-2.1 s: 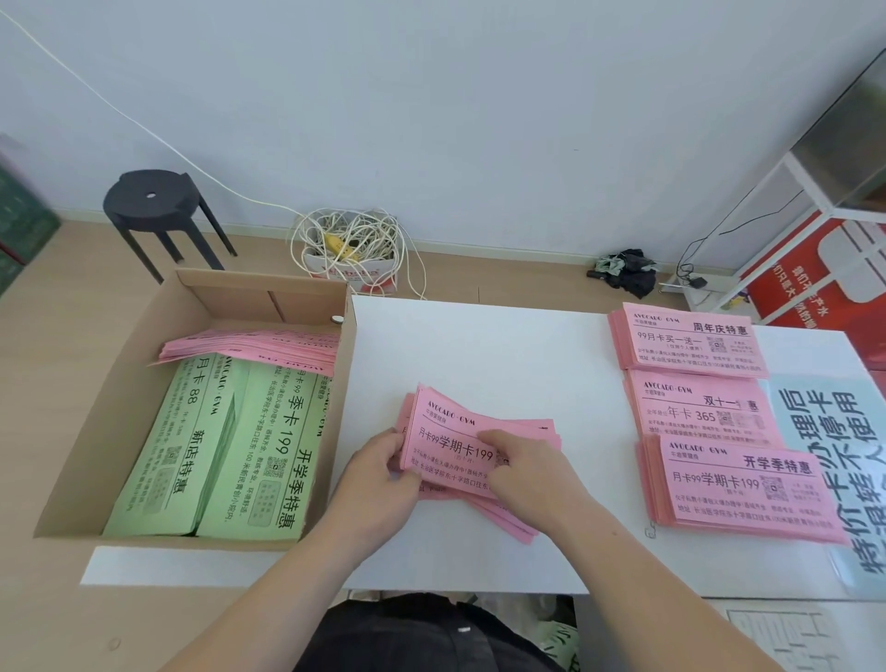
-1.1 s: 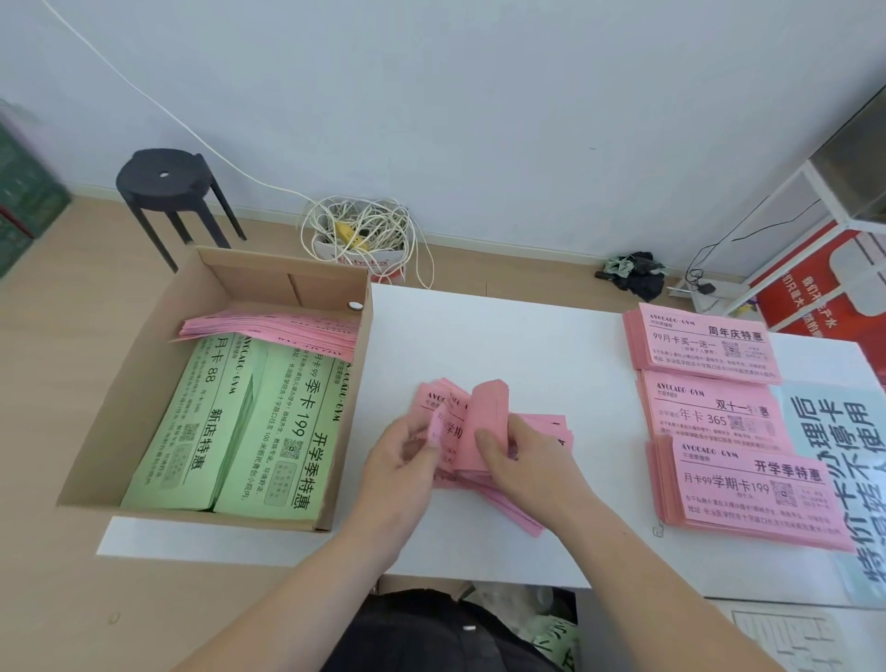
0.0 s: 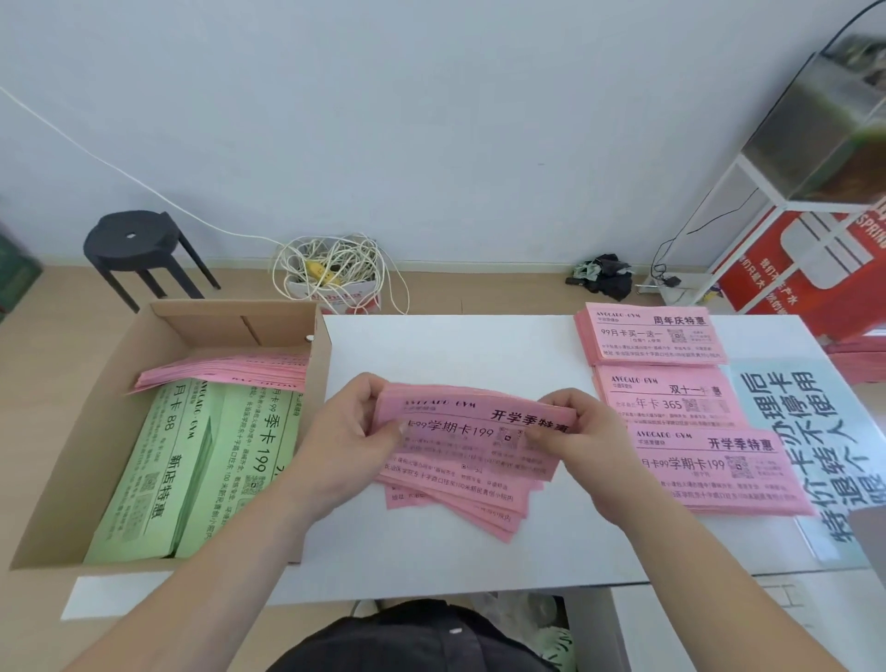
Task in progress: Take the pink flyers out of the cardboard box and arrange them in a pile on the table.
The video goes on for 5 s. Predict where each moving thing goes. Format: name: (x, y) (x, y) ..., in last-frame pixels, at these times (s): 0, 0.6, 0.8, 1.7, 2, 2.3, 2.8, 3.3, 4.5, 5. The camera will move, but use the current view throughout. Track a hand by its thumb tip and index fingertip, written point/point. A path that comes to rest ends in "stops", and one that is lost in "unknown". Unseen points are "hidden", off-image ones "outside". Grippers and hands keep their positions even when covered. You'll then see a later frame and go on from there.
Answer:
bundle of pink back-to-school flyers: (472, 431) (475, 441) (468, 435) (497, 346) (499, 342) (487, 342) (487, 340) (492, 347) (705, 438) (708, 466)
left hand: (398, 428)/(402, 408) (399, 442)/(408, 439) (397, 437)/(423, 398) (436, 347)/(463, 317) (436, 349)/(460, 330) (427, 343)/(438, 332) (421, 344)/(431, 336) (426, 355)/(434, 343) (631, 440)/(636, 439) (654, 466)/(620, 442)
right hand: (534, 440)/(537, 421) (540, 441)/(524, 411) (541, 445)/(516, 408) (555, 361)/(539, 335) (544, 355)/(539, 329) (549, 352)/(544, 325) (546, 356)/(541, 346) (556, 376)/(547, 366) (793, 452)/(795, 425) (757, 503)/(778, 450)

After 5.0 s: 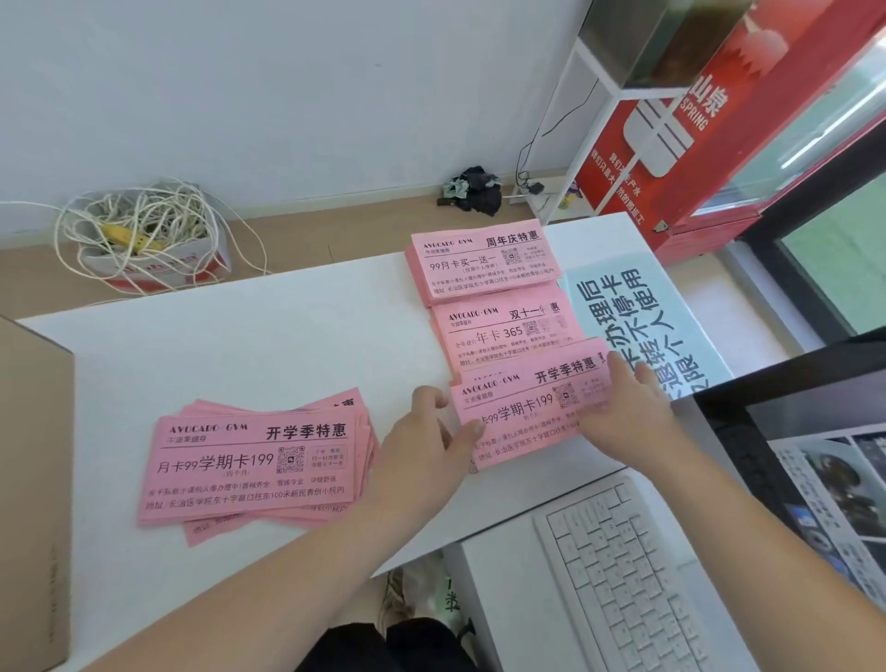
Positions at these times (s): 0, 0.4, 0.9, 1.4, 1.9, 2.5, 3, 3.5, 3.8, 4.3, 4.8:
left hand: (481, 415)/(449, 395) (515, 456)/(487, 371) (514, 450)/(487, 346) (520, 455)/(483, 343) (163, 509)/(162, 459) (193, 540)/(198, 512) (145, 508)/(117, 475) (215, 543)/(230, 509) (188, 513)/(192, 524) (184, 500)/(161, 525) (183, 530)/(162, 522)
right hand: (587, 419)/(603, 360) (563, 454)/(580, 336) (564, 444)/(578, 312) (528, 457)/(509, 318) (270, 480)/(265, 457) (237, 466)/(246, 501) (236, 459)/(271, 488) (267, 444)/(264, 478) (262, 444)/(265, 477) (229, 437)/(263, 476) (224, 461)/(253, 480)

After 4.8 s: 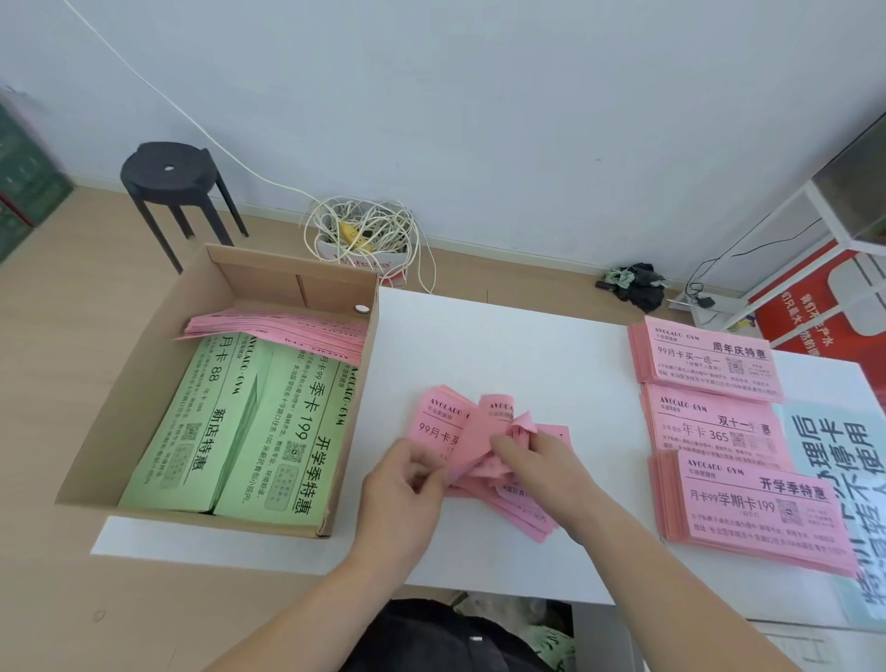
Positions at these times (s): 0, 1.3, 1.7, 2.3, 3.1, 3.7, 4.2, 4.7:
bundle of pink back-to-school flyers: (490, 446) (494, 449) (483, 442) (492, 440) (507, 455) (506, 446) (520, 451) (572, 428)
left hand: (438, 480)/(438, 468) (425, 460)/(431, 458) (447, 457)/(448, 456) (478, 473)/(460, 479) (471, 482)/(487, 465) (460, 418)/(484, 414) (467, 448)/(483, 433) (497, 413)/(518, 403)
right hand: (495, 442)/(496, 467) (498, 441)/(502, 465) (468, 446)/(484, 423) (481, 439)/(472, 475) (489, 425)/(502, 481) (557, 456)/(576, 407) (589, 474)/(588, 458) (664, 445)/(653, 429)

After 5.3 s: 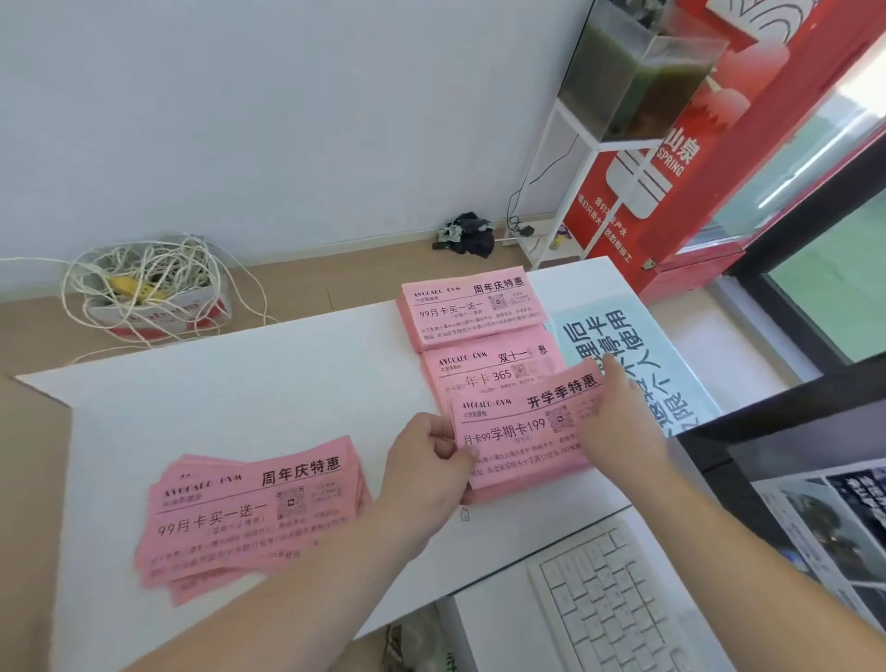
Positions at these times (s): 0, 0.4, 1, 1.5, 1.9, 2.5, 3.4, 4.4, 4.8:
bundle of pink back-to-school flyers: (530, 425) (532, 433) (519, 440) (522, 442) (550, 430) stops
left hand: (468, 449)/(458, 439) (512, 469)/(469, 440) (517, 503)/(494, 384) (508, 502)/(501, 393) (387, 502)/(377, 443) (170, 561)/(153, 525) (195, 584)/(203, 541) (170, 646)/(203, 562) (143, 625)/(133, 574)
right hand: (589, 417)/(604, 354) (559, 432)/(601, 366) (560, 490)/(549, 352) (555, 491)/(519, 369) (419, 515)/(393, 401) (313, 536)/(325, 478) (219, 522)/(234, 536) (177, 539)/(228, 546) (213, 538)/(227, 537)

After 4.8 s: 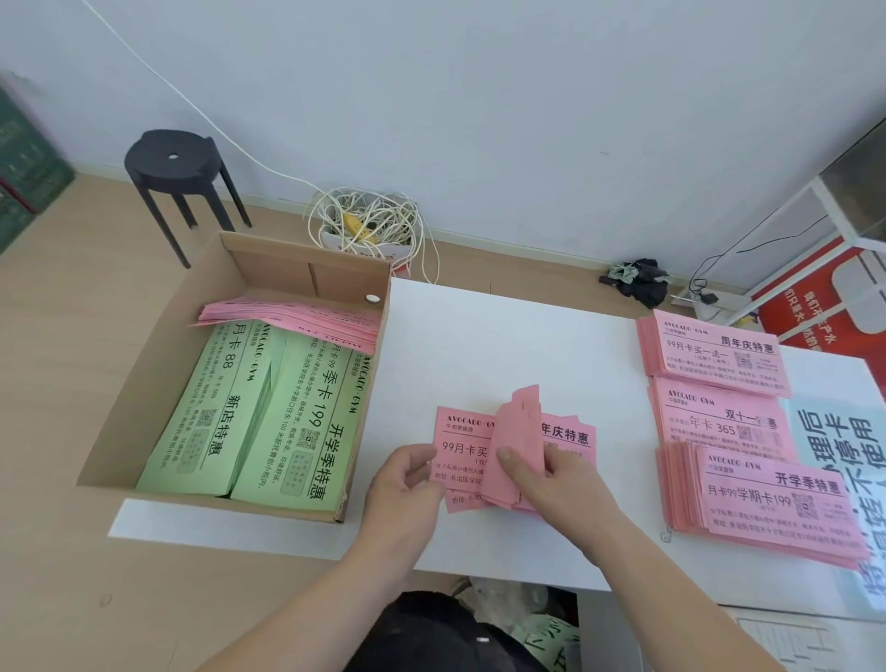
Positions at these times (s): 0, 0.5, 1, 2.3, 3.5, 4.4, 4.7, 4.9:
bundle of pink anniversary flyers: (518, 453) (521, 450) (521, 452) (539, 440) (532, 427) (532, 434) (537, 424) (543, 424)
left hand: (437, 484)/(442, 446) (447, 518)/(478, 470) (484, 473)/(485, 446) (463, 434)/(496, 389) (459, 430)/(464, 400) (457, 431)/(470, 403) (459, 426)/(477, 412) (483, 424)/(479, 400)
right hand: (506, 448)/(503, 453) (524, 448)/(515, 467) (510, 449)/(504, 451) (606, 449)/(602, 399) (605, 449)/(600, 400) (601, 447)/(595, 417) (609, 436)/(605, 415) (607, 437)/(620, 403)

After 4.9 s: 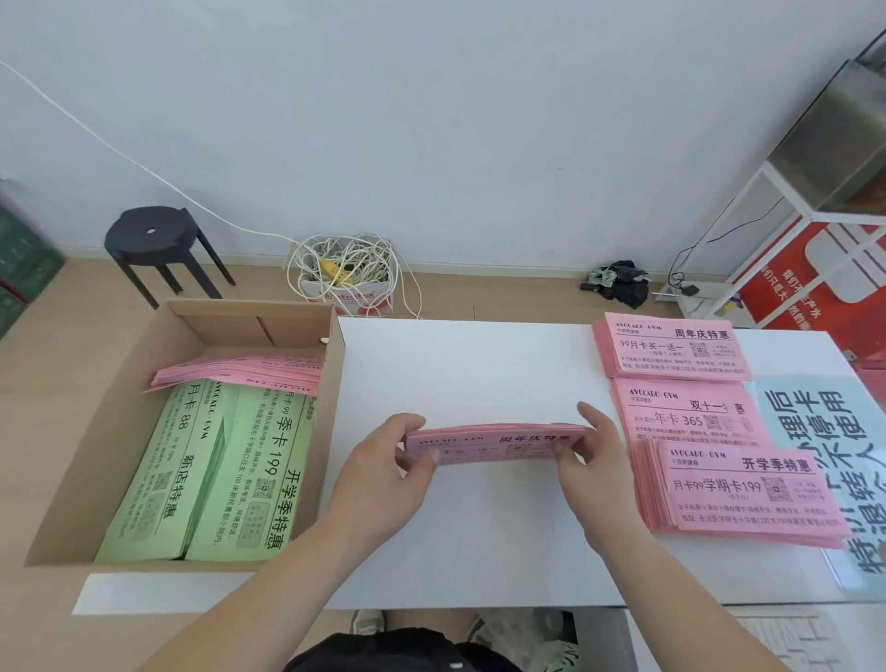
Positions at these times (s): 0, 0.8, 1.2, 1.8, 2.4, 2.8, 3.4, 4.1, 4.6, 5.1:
bundle of pink back-to-school flyers: (750, 486) (750, 486) (750, 486) (750, 486) (750, 486) (750, 486) (750, 486) (750, 486) (750, 486) (723, 491)
bundle of pink anniversary flyers: (496, 442) (496, 439) (494, 433) (579, 347) (675, 339) stops
left hand: (433, 451)/(427, 427) (428, 447)/(437, 418) (412, 435)/(435, 417) (510, 316)/(531, 308) (622, 311)/(630, 304) (641, 372)/(640, 302) (643, 371)/(656, 306) (637, 362)/(632, 322) (644, 383)/(636, 353) (691, 526)/(698, 441)
right hand: (563, 446)/(570, 410) (550, 414)/(557, 403) (562, 440)/(548, 413) (657, 336)/(645, 328) (736, 335)/(734, 316) (702, 386)/(706, 306) (691, 383)/(675, 310) (705, 387)/(713, 316) (718, 357)/(756, 319) (751, 549)/(785, 422)

